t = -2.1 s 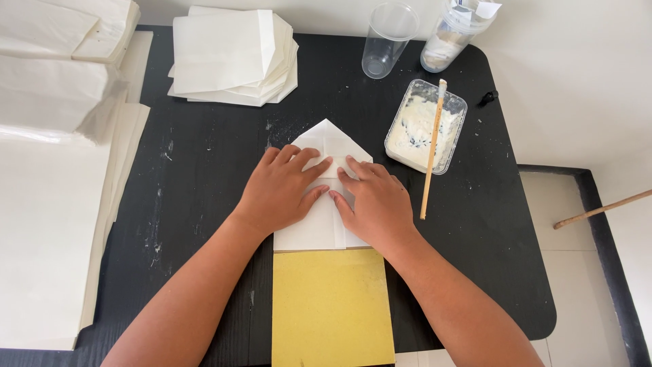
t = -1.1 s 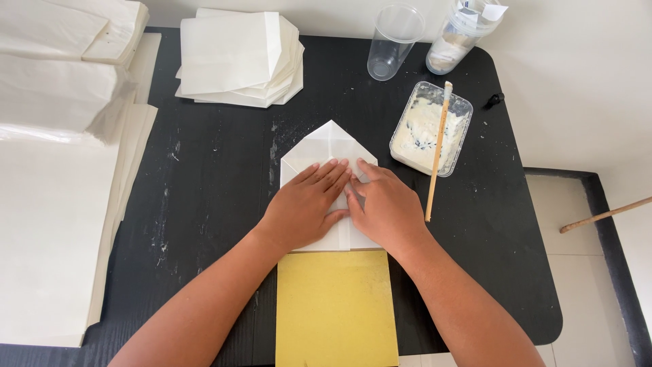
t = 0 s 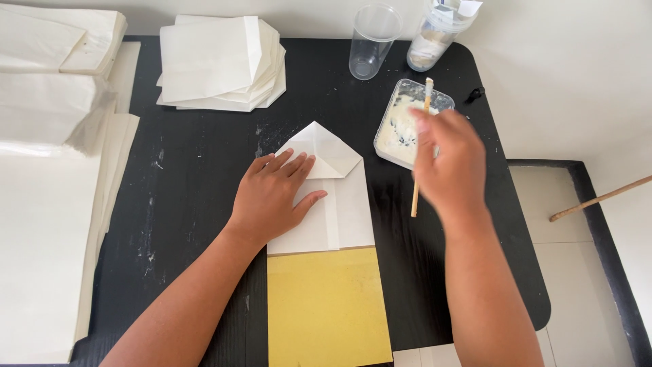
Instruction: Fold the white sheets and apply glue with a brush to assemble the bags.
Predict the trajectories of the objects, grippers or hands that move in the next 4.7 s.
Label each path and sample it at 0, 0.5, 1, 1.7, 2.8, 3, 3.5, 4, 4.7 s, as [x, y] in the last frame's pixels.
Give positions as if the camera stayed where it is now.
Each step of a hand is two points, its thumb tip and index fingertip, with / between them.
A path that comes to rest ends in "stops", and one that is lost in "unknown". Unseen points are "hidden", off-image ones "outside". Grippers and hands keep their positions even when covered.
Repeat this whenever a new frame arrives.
long wooden glue brush: [422, 148] [423, 146] [529, 105] [502, 105] [497, 102] [491, 91] [485, 88] [500, 92] [488, 105]
right hand: [426, 124]/[409, 117] [429, 148]/[414, 132] [485, 103]/[471, 105] [446, 104]/[454, 110] [442, 113]/[439, 107] [430, 116]/[421, 112] [429, 115]/[417, 108] [441, 114]/[431, 115] [434, 124]/[419, 116]

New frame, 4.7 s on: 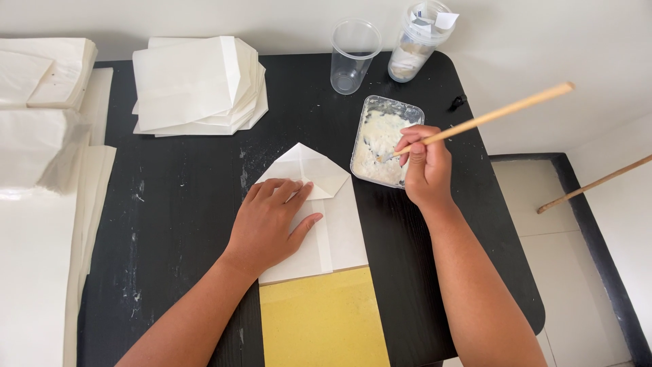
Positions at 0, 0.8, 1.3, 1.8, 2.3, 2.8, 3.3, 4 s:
white paper bag: [309, 214] [310, 213] [316, 233] [321, 236] [330, 252] stops
yellow cardboard template: [321, 326] [322, 326] [331, 341] [333, 345] [342, 349] stops
long wooden glue brush: [472, 124] [451, 131] [471, 134] [434, 141] [414, 167] [400, 168] [404, 162] [402, 140]
left hand: [317, 215]/[310, 188] [302, 194]/[295, 165] [305, 197]/[301, 170] [341, 231]/[335, 192] [355, 250]/[342, 206] [365, 266]/[344, 208] stops
right hand: [419, 143]/[404, 134] [400, 145]/[391, 139] [410, 141]/[400, 137] [399, 139]/[390, 136] [337, 178]/[340, 166] [328, 188]/[330, 173] [335, 178]/[337, 166] [340, 166]/[345, 160]

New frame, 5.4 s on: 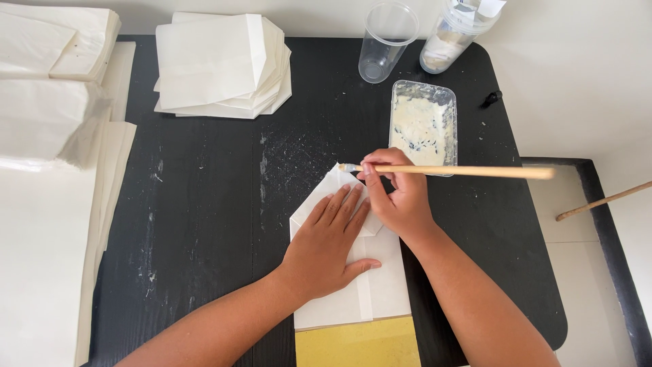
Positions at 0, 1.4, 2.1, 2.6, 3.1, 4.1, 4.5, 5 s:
long wooden glue brush: [443, 170] [454, 148] [466, 165] [481, 153] [462, 148] [474, 153] [437, 166] [452, 151]
right hand: [368, 166]/[368, 162] [379, 163]/[380, 158] [380, 170]/[383, 166] [392, 171]/[391, 169] [386, 161]/[382, 156] [391, 158]/[390, 151] [364, 164]/[366, 161] [379, 156]/[379, 154]

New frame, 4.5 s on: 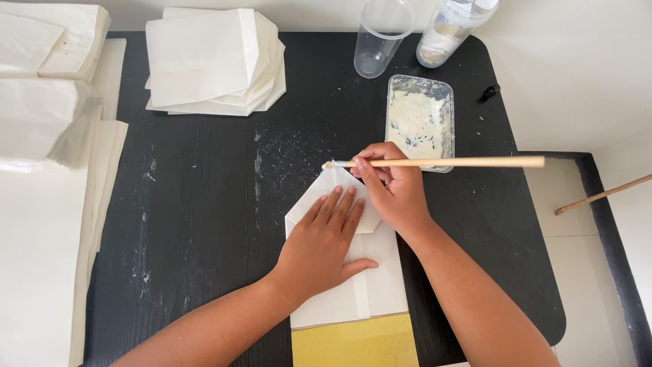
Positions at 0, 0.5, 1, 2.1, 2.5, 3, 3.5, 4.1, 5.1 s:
long wooden glue brush: [433, 162] [449, 147] [450, 154] [431, 147] [461, 139] [460, 124] [466, 159] [430, 155] [432, 146]
left hand: [382, 267]/[360, 202] [381, 268]/[361, 201] [381, 266]/[361, 201] [380, 266]/[364, 201] [381, 266]/[363, 200] [381, 265]/[364, 201] [376, 264]/[366, 202] [378, 262]/[368, 201] [338, 214]/[306, 162]
right hand: [359, 160]/[361, 157] [374, 153]/[375, 150] [375, 154]/[375, 153] [362, 162]/[362, 156] [387, 144]/[388, 142] [390, 156]/[385, 152] [446, 119]/[449, 111] [453, 137]/[420, 122] [355, 208]/[371, 183]

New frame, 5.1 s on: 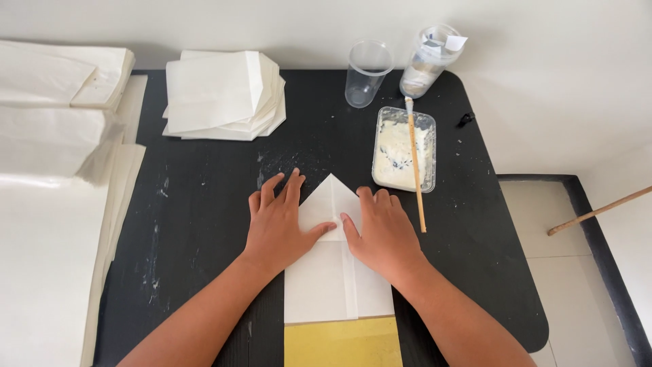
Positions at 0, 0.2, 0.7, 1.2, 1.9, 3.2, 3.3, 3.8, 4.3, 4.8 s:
white paper bag: [335, 255] [333, 251] [321, 249] [312, 271] [319, 263] [325, 260] [324, 260] [326, 259] [313, 278] [331, 251]
yellow cardboard template: [341, 349] [341, 349] [326, 351] [331, 356] [332, 350] [335, 350] [335, 350] [336, 350] [335, 357] [341, 347]
left hand: [332, 224]/[304, 179] [331, 222]/[300, 175] [310, 211]/[295, 164] [307, 210]/[312, 172] [311, 227]/[318, 183] [319, 223]/[319, 175] [309, 208]/[312, 174] [318, 222]/[319, 178] [318, 212]/[320, 189] [302, 194]/[305, 177]
right hand: [348, 219]/[362, 198] [341, 209]/[364, 189] [327, 211]/[349, 166] [313, 235]/[329, 177] [322, 221]/[340, 169] [328, 212]/[343, 166] [329, 212]/[343, 166] [344, 193]/[344, 166] [311, 230]/[322, 181] [336, 203]/[352, 164]

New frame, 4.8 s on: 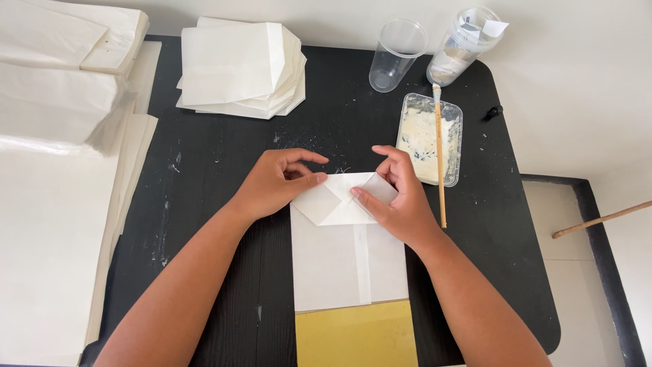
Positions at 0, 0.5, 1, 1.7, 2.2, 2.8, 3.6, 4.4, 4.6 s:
white paper bag: [348, 241] [347, 238] [344, 238] [328, 257] [342, 233] [342, 236] [329, 224] [345, 244] [357, 209]
yellow cardboard template: [356, 339] [348, 338] [347, 338] [347, 345] [344, 337] [344, 339] [327, 335] [332, 351] [296, 322]
left hand: [323, 179]/[326, 161] [340, 198]/[338, 153] [339, 206]/[337, 155] [336, 193]/[338, 191] [342, 196]/[337, 183] [342, 199]/[338, 184] [305, 157]/[317, 157] [343, 192]/[342, 177] [334, 243]/[337, 205]
right hand: [357, 191]/[377, 151] [363, 180]/[375, 153] [360, 180]/[373, 159] [327, 219]/[343, 172] [351, 188]/[367, 160] [371, 177]/[371, 158] [341, 214]/[347, 160] [367, 181]/[369, 170] [411, 158]/[415, 145]

